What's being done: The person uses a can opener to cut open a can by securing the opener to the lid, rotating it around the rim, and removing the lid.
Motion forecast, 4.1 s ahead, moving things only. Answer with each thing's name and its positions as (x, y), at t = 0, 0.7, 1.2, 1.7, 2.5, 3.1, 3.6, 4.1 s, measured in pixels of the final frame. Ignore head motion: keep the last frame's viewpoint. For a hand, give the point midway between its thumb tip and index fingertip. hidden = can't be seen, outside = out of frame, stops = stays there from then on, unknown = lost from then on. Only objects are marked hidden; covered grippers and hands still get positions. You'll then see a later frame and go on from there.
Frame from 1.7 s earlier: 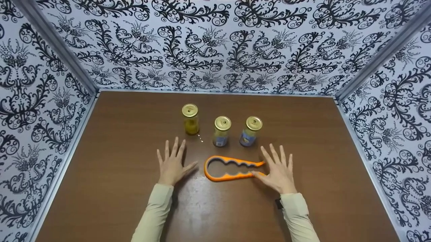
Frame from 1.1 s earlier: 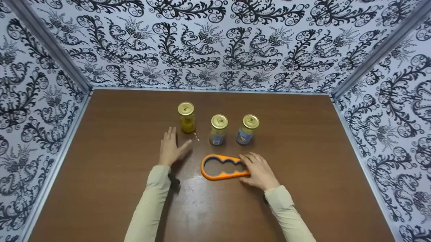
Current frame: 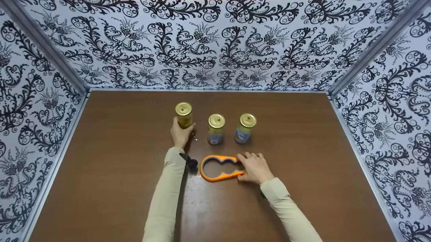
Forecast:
orange jar opener: (227, 168) (229, 167) (227, 156) (215, 147) (209, 146) (212, 146) (213, 148) (215, 149)
glass jar with yellow contents: (185, 119) (186, 130) (188, 139) (195, 151) (208, 158) (210, 160) (211, 161) (214, 163)
gold jar lid: (183, 109) (185, 120) (187, 129) (196, 141) (209, 146) (212, 147) (214, 148) (216, 149)
left hand: (190, 122) (191, 134) (193, 143) (200, 151) (213, 161) (214, 161) (215, 164) (217, 164)
right hand: (239, 168) (243, 167) (243, 161) (232, 150) (226, 148) (227, 149) (229, 152) (231, 152)

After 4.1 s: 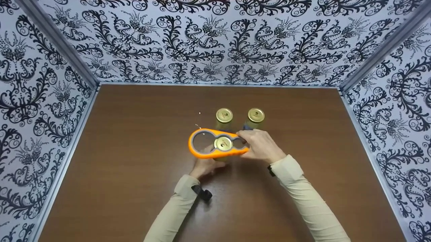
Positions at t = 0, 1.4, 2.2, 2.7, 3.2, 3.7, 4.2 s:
orange jar opener: (223, 144) (229, 156) (235, 153) (248, 143) (256, 144) (255, 148) (256, 151)
glass jar with yellow contents: (221, 157) hidden hidden (208, 151) (198, 137) (193, 125) (189, 121)
gold jar lid: (224, 144) (229, 155) (236, 153) (249, 143) (257, 146) (256, 149) (257, 151)
right hand: (239, 147) (239, 147) (244, 145) (263, 143) (269, 152) (266, 156) (268, 158)

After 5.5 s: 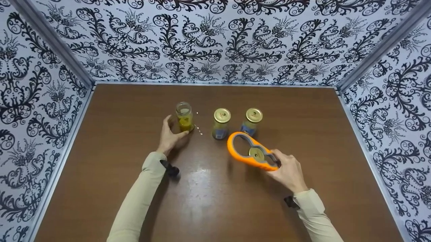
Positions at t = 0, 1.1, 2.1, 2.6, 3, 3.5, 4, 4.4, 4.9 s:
orange jar opener: (256, 155) (250, 156) (240, 159) (237, 157) (233, 155) (230, 152) (235, 150) (240, 148) (244, 147)
gold jar lid: (257, 155) (250, 156) (240, 159) (237, 157) (233, 155) (230, 153) (224, 149) (215, 152) (217, 155)
left hand: (181, 126) (201, 148) unknown
right hand: (267, 164) (262, 162) (253, 163) (248, 160) (245, 157) (242, 156) (246, 156) (253, 154) (256, 155)

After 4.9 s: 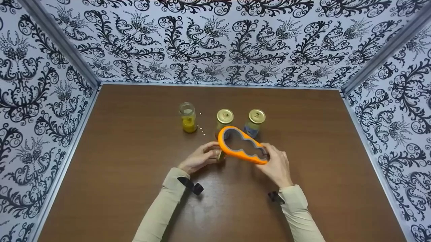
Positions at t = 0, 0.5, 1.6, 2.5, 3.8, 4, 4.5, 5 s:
orange jar opener: (246, 148) (251, 145) (251, 148) (251, 150) (254, 148) (253, 149) (255, 151) (257, 152)
gold jar lid: (220, 155) (212, 152) (188, 144) (189, 146) (185, 146) stops
left hand: (223, 151) (214, 150) (191, 146) (191, 149) (214, 141) (218, 137) (225, 131) (227, 130)
right hand: (259, 156) (263, 156) (263, 159) (263, 161) (265, 161) (265, 161) (267, 163) (269, 164)

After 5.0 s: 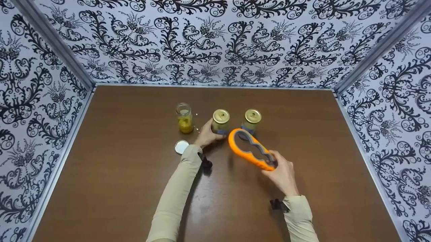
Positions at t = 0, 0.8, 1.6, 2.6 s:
orange jar opener: (254, 151) (260, 149) (252, 143) (231, 142)
glass jar with blue label: (220, 128) (219, 134) (218, 141) (227, 154)
gold jar lid: (221, 116) (221, 123) (219, 132) (230, 142)
left hand: (224, 130) (224, 137) (224, 145) (234, 156)
right hand: (266, 163) (271, 162) (265, 155) (247, 149)

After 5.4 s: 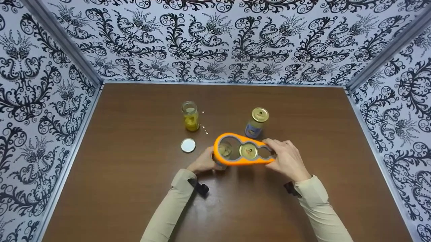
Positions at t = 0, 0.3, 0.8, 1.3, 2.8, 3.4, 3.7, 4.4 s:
orange jar opener: (248, 151) (254, 149) (261, 154) (263, 161) (259, 167) (257, 170) (256, 171) (251, 165)
glass jar with blue label: (224, 153) (218, 151) (220, 141) (223, 132) (220, 115) stops
gold jar lid: (249, 151) (255, 150) (263, 154) (264, 161) (260, 168) (258, 170) (257, 171) (252, 165)
left hand: (228, 162) (225, 157) (226, 145) (227, 138) (222, 119) (219, 120) (217, 123) (215, 142)
right hand: (265, 155) (270, 158) (277, 165) (278, 173) (273, 180) (271, 182) (270, 182) (264, 177)

